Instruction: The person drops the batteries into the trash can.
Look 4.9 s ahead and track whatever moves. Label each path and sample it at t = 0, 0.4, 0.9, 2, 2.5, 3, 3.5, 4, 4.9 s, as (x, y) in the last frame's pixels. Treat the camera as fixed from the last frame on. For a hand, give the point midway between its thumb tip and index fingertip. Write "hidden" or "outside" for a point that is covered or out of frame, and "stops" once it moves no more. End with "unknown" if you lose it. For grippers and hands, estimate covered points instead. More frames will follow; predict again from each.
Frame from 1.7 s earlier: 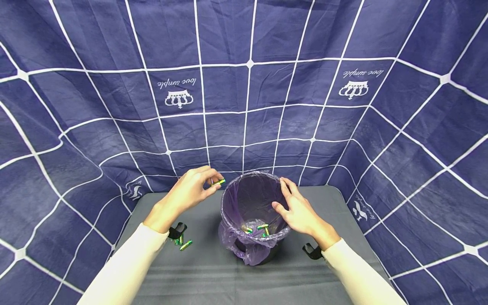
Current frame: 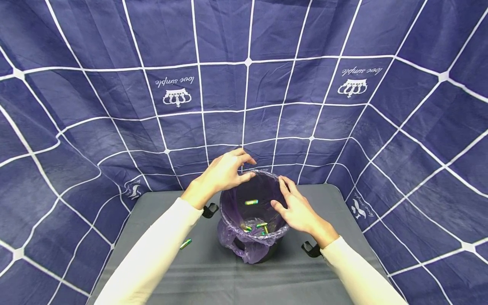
green and gold battery: (252, 202) (252, 222) stops
left hand: (251, 171) (243, 173) (224, 181) (191, 216) (188, 231) (184, 242) (184, 248) (184, 250) (187, 252)

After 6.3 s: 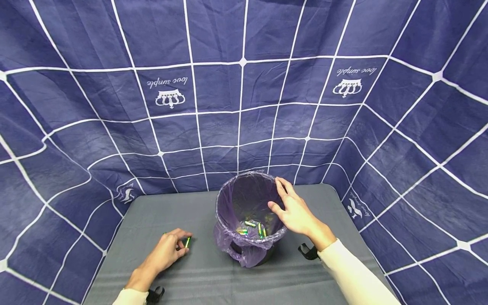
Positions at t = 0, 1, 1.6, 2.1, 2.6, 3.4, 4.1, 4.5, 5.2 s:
green and gold battery: (188, 242) (195, 218) (201, 195) (214, 182) (230, 174) (247, 169) (249, 223) stops
left hand: (185, 247) (193, 221) (200, 197) (214, 184) (229, 176) (248, 171) (251, 171) (245, 172) (226, 179)

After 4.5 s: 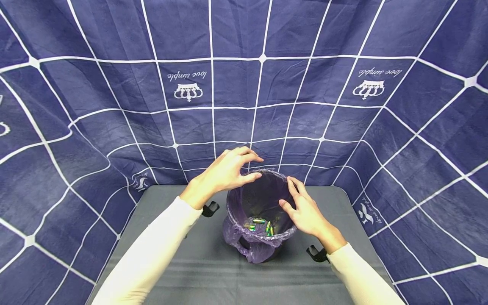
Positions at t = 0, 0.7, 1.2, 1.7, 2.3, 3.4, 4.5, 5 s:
left hand: (259, 169) (239, 175) (220, 183) (201, 198) (185, 217) (174, 232) stops

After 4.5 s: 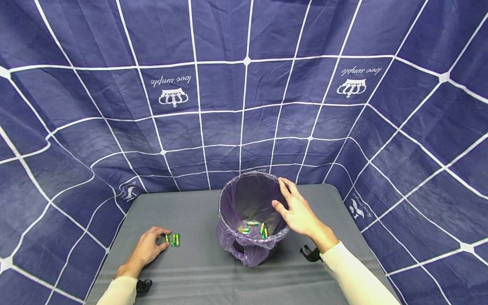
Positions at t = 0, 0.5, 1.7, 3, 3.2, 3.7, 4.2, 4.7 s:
green and gold battery: (167, 239) (166, 238) (171, 225) (191, 207) (195, 203) (205, 191) (219, 180) (232, 174)
left hand: (164, 242) (163, 241) (168, 228) (188, 210) (192, 207) (204, 194) (219, 182) (232, 176)

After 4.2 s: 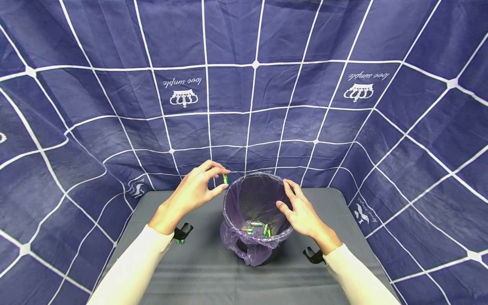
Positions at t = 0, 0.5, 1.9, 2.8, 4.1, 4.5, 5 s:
green and gold battery: (225, 179) (238, 174) (249, 226) hidden hidden hidden hidden
left hand: (225, 181) (238, 176) (250, 173) (235, 176) (204, 199) (195, 208) (188, 217)

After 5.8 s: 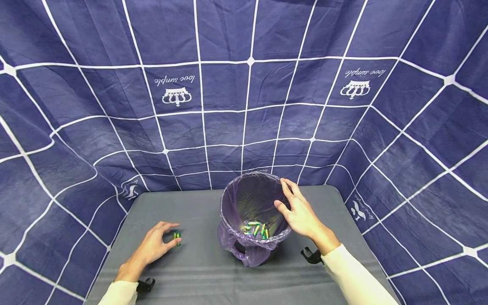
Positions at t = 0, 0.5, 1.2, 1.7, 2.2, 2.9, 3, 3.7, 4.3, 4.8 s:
green and gold battery: (175, 236) (175, 236) (175, 236) (174, 239) (174, 239) (173, 234) (173, 233) (178, 223) (184, 218) (194, 210)
left hand: (175, 236) (171, 245) (171, 244) (170, 244) (169, 244) (169, 239) (169, 237) (175, 227) (182, 220) (190, 213)

